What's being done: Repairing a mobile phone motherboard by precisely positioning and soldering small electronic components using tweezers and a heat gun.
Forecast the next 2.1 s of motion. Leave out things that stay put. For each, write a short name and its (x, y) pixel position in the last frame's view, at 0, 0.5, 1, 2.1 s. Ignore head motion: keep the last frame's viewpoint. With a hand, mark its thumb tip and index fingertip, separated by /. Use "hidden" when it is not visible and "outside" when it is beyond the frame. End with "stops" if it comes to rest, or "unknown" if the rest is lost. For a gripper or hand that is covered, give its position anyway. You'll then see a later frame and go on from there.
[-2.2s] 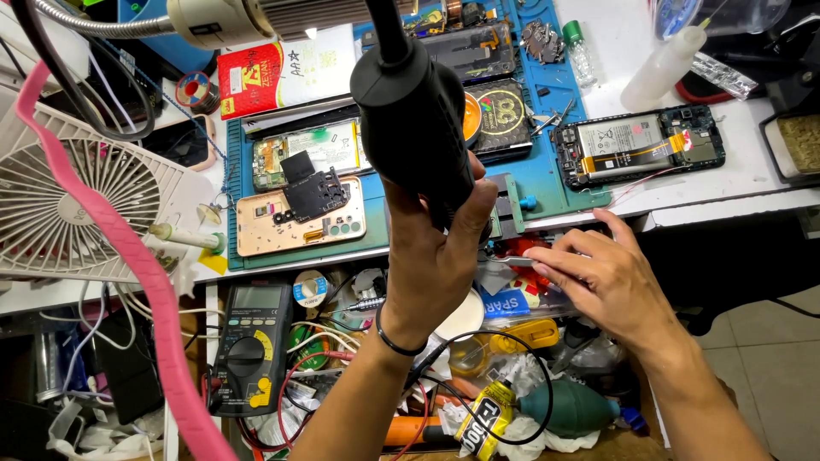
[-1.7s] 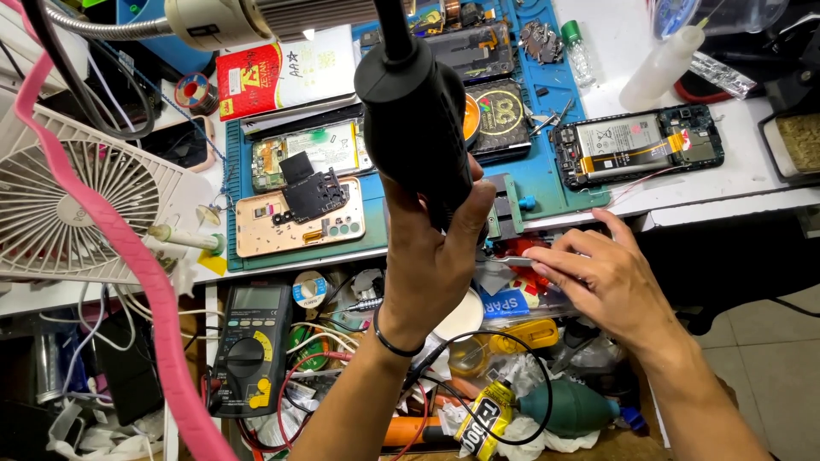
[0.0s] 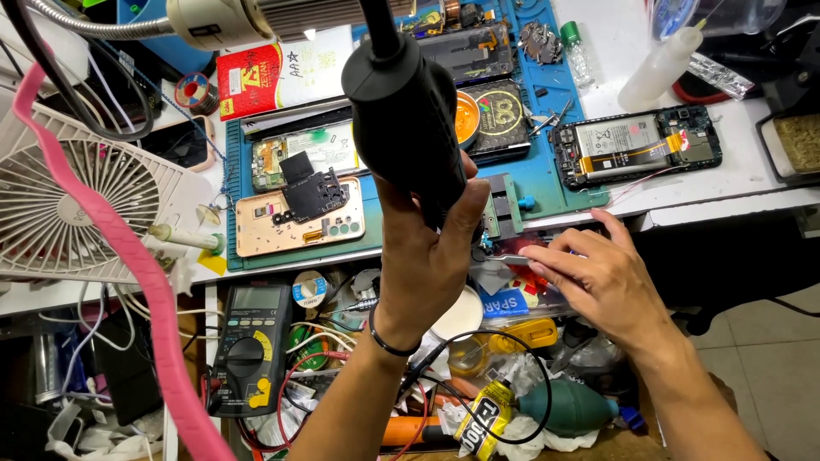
black heat gun: (406, 124) (402, 125) (402, 125) (263, 204)
metal tweezers: (524, 261) (525, 253) (525, 256) (544, 241)
left hand: (480, 189)/(445, 150) (477, 189)/(444, 152) (476, 189)/(444, 152) (331, 249)/(293, 203)
right hand: (540, 268)/(525, 248) (543, 263)/(529, 243) (545, 264)/(530, 246) (558, 254)/(546, 235)

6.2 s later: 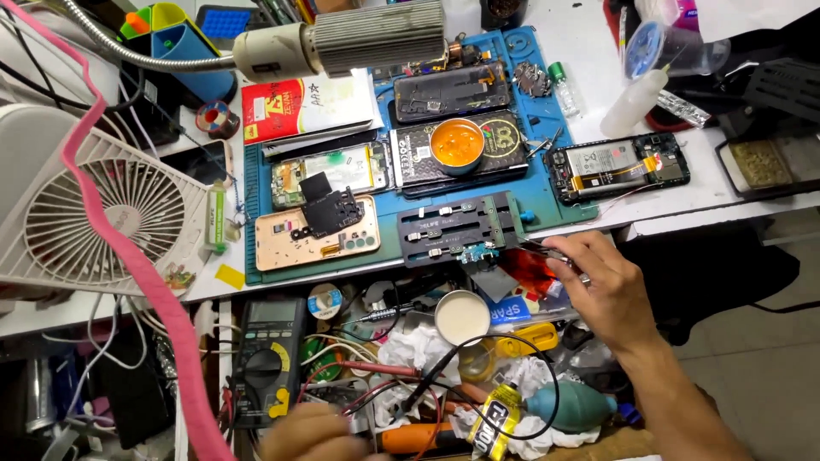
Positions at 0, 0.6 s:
metal tweezers: (553, 254) (540, 231)
right hand: (552, 261)/(549, 242) (558, 246)/(547, 222)

